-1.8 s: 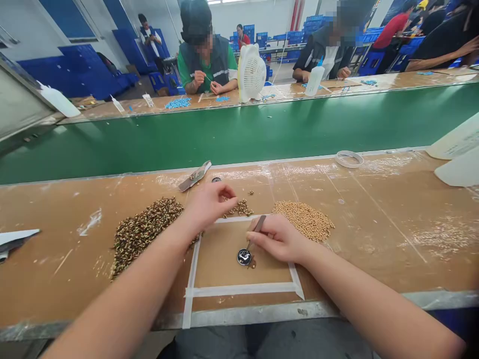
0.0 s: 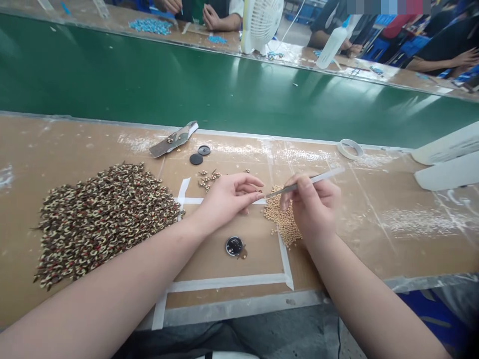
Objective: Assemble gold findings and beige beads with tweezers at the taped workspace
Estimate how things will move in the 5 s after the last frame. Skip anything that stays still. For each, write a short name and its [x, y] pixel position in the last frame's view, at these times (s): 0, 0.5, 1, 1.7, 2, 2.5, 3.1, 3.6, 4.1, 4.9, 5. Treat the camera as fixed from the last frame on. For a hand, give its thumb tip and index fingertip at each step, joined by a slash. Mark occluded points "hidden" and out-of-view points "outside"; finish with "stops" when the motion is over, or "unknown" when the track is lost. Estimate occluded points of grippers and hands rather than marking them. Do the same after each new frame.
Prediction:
metal tweezers: [303, 182] [295, 175] [293, 176] [292, 177] [293, 177] [302, 172] [282, 184] [272, 195] [299, 185] [299, 186] [298, 189]
small gold and brown finding: [262, 194] [259, 188] [260, 189] [259, 191] [259, 190] [261, 192] hidden hidden [260, 192] [255, 183] [255, 183]
left hand: [265, 195]/[262, 189] [268, 193]/[260, 184] [267, 194]/[258, 182] [266, 194]/[257, 182] [267, 194]/[256, 182] [263, 196]/[256, 187] [247, 186]/[249, 184] [251, 179]/[250, 177] [264, 187]/[259, 204] [259, 177]/[258, 192] [259, 177]/[259, 192]
right hand: [298, 179]/[287, 189] [292, 170]/[281, 180] [288, 171]/[280, 180] [287, 173]/[278, 183] [287, 172]/[278, 185] [301, 167]/[288, 175] [272, 186]/[276, 198] [262, 198]/[268, 207] [290, 186]/[281, 194] [287, 187]/[279, 184] [284, 189]/[277, 185]

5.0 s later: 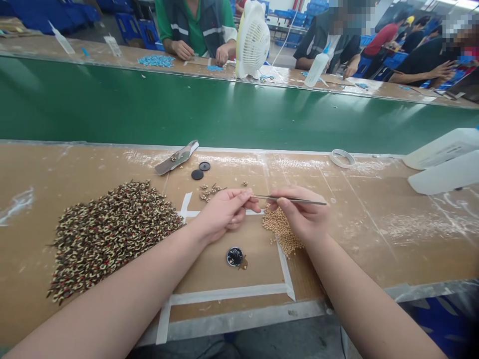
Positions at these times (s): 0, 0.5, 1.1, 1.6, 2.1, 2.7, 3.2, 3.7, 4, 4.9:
metal tweezers: [290, 199] [286, 200] [291, 199] [278, 200] [258, 236] [255, 238] [283, 192] [276, 192] [275, 193] [282, 187]
small gold and brown finding: hidden hidden hidden hidden hidden hidden [250, 210] [250, 207] [249, 207] [239, 199]
left hand: [255, 190]/[256, 204] [254, 190]/[256, 204] [255, 194]/[259, 207] [168, 193]/[163, 197] [167, 193]/[165, 197] [195, 187]/[195, 188] [253, 214]/[251, 209] [254, 211]/[248, 204] [253, 210]/[247, 204] [243, 200]/[235, 198]
right hand: [278, 200]/[271, 197] [275, 202]/[268, 199] [278, 199]/[271, 203] [272, 200]/[266, 211] [249, 246]/[259, 257] [247, 251]/[255, 262] [278, 189]/[272, 198] [270, 188]/[266, 198] [268, 189]/[265, 199] [277, 184]/[270, 191]

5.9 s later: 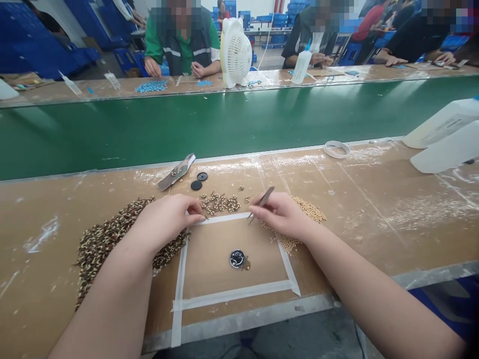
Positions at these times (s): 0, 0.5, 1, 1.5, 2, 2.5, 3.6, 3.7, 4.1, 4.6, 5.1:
metal tweezers: [260, 204] [272, 187] [266, 195] [277, 190] [272, 193] [272, 192] [288, 207] [285, 210] [281, 215] [282, 214] [280, 197]
small gold and brown finding: [207, 217] [212, 212] [238, 201] [248, 209] stops
left hand: [202, 217]/[199, 218] [210, 215]/[205, 216] [240, 201]/[239, 204] [244, 209]/[246, 210] [249, 206]/[249, 217] [247, 203]/[246, 217] [246, 204]/[245, 212] [246, 205]/[245, 212] [245, 205]/[245, 213] [246, 205]/[250, 213] [248, 205]/[246, 215]
right hand: [252, 209]/[254, 214] [263, 190]/[267, 198] [258, 198]/[264, 206] [269, 190]/[265, 198] [265, 195]/[261, 201] [266, 192]/[260, 197] [269, 208]/[263, 204] [268, 214]/[261, 210] [260, 219]/[254, 214] [261, 216]/[256, 214] [268, 198]/[263, 201]

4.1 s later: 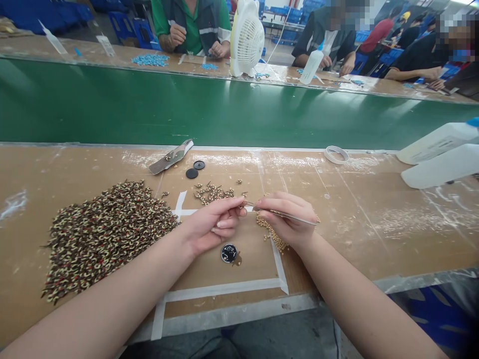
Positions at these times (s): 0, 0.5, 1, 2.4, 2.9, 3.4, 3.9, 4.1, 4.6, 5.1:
metal tweezers: [283, 213] [283, 212] [282, 194] [244, 229] [244, 230] [285, 183] [283, 183] [283, 184] [279, 187] [279, 187]
left hand: [243, 200]/[243, 208] [245, 199]/[247, 208] [247, 199]/[244, 210] [244, 194]/[244, 195] [244, 196]/[247, 193] [253, 207]/[251, 206] [255, 211]/[255, 209] stops
right hand: [260, 215]/[255, 209] [261, 213]/[256, 210] [270, 194]/[263, 197] [233, 245]/[236, 251] [234, 247]/[239, 253] [279, 180]/[272, 189] [276, 180]/[269, 189] [275, 180]/[269, 189] [272, 183]/[266, 193] [271, 183]/[266, 193]

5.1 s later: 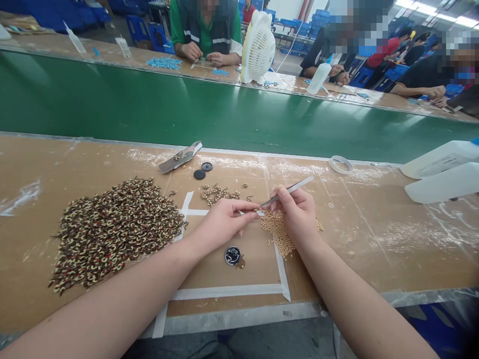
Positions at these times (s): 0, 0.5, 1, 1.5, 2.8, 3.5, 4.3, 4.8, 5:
metal tweezers: [286, 192] [289, 191] [280, 197] [284, 194] [281, 197] [280, 197] [284, 189] [272, 197] [271, 199]
small gold and brown finding: [257, 211] [260, 213] [257, 216] [259, 214] [256, 213] [256, 215] [225, 195] [233, 199] [236, 200]
left hand: [261, 216]/[262, 211] [262, 216]/[264, 215] [262, 223]/[263, 227] [262, 220]/[262, 222] [259, 218]/[258, 222] [261, 220]/[257, 227] [226, 195]/[223, 198] [233, 186]/[228, 191] [239, 186]/[233, 194]
right hand: [279, 188]/[273, 198] [283, 186]/[276, 198] [275, 193]/[270, 204] [279, 188]/[272, 200] [269, 195]/[267, 208] [268, 195]/[267, 208] [273, 188]/[275, 201] [264, 197]/[270, 208] [263, 198]/[269, 210]

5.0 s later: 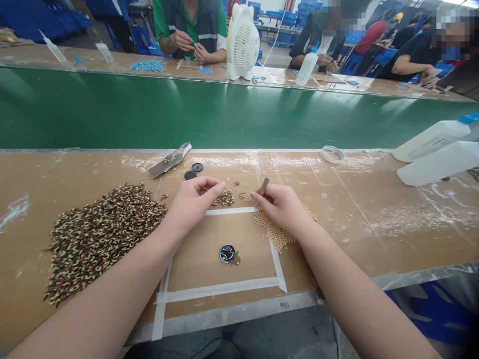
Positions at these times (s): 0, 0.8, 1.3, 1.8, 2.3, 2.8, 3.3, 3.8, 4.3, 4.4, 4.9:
metal tweezers: [261, 194] [271, 189] [275, 191] [273, 193] [271, 193] [273, 195] [260, 208] [240, 243] [253, 227] [264, 209] [260, 194]
small gold and brown finding: [227, 199] [243, 205] [243, 201] [243, 205] [243, 206] [244, 207] hidden hidden hidden hidden hidden
left hand: [227, 185]/[224, 193] [244, 205]/[240, 215] [243, 204]/[246, 207] [244, 206]/[246, 207] [245, 208]/[247, 206] [245, 210]/[250, 209] [177, 192]/[177, 194] [168, 197]/[165, 202] [230, 211]/[234, 211] [233, 216]/[239, 216] [238, 216]/[243, 208]
right hand: [253, 194]/[261, 206] [261, 190]/[256, 195] [264, 191]/[259, 196] [261, 194]/[258, 202] [259, 194]/[256, 203] [259, 197]/[255, 205] [249, 213]/[248, 223] [228, 258]/[233, 264] [240, 238]/[242, 246] [251, 216]/[252, 228] [249, 195]/[249, 204]

